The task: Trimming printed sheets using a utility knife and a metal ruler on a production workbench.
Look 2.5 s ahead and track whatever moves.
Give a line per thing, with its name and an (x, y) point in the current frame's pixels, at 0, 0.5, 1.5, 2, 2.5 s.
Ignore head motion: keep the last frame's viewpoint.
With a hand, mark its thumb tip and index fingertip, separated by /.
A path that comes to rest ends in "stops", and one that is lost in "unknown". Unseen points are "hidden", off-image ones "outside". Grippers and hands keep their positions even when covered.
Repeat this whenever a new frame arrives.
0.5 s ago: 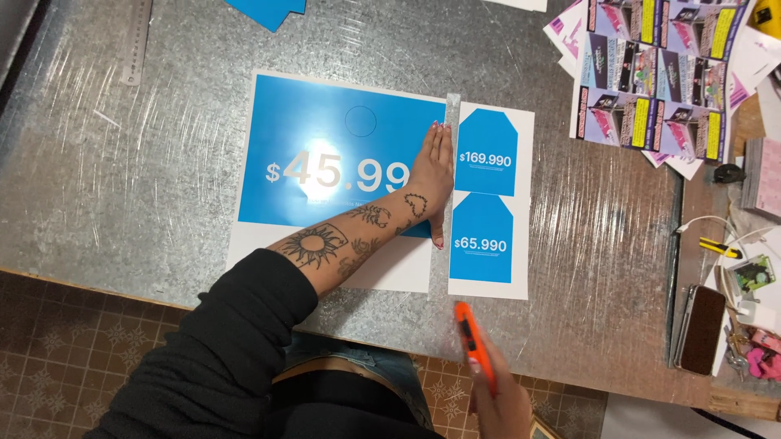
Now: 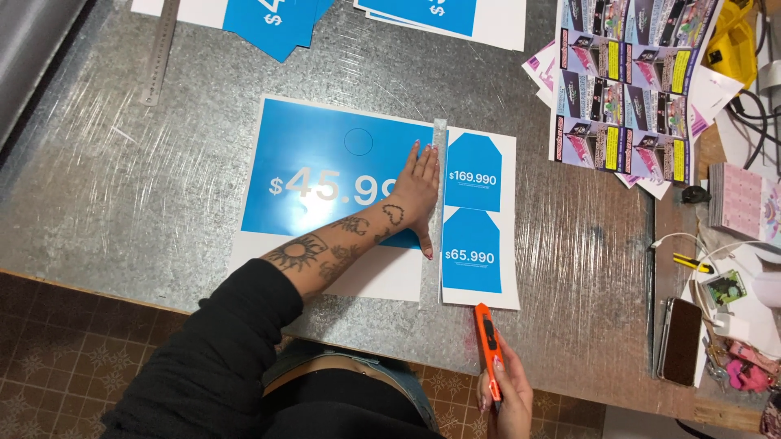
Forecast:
orange utility knife: (489, 350) (496, 348) (544, 324) (545, 315) (502, 299)
left hand: (427, 259)/(442, 160) (436, 281)/(440, 194) (425, 243)/(430, 151) (427, 242)/(440, 157) (427, 242)/(437, 157)
right hand: (495, 364)/(497, 335) (502, 366)/(505, 333) (544, 338)/(529, 332) (540, 327)/(528, 317) (504, 317)/(495, 298)

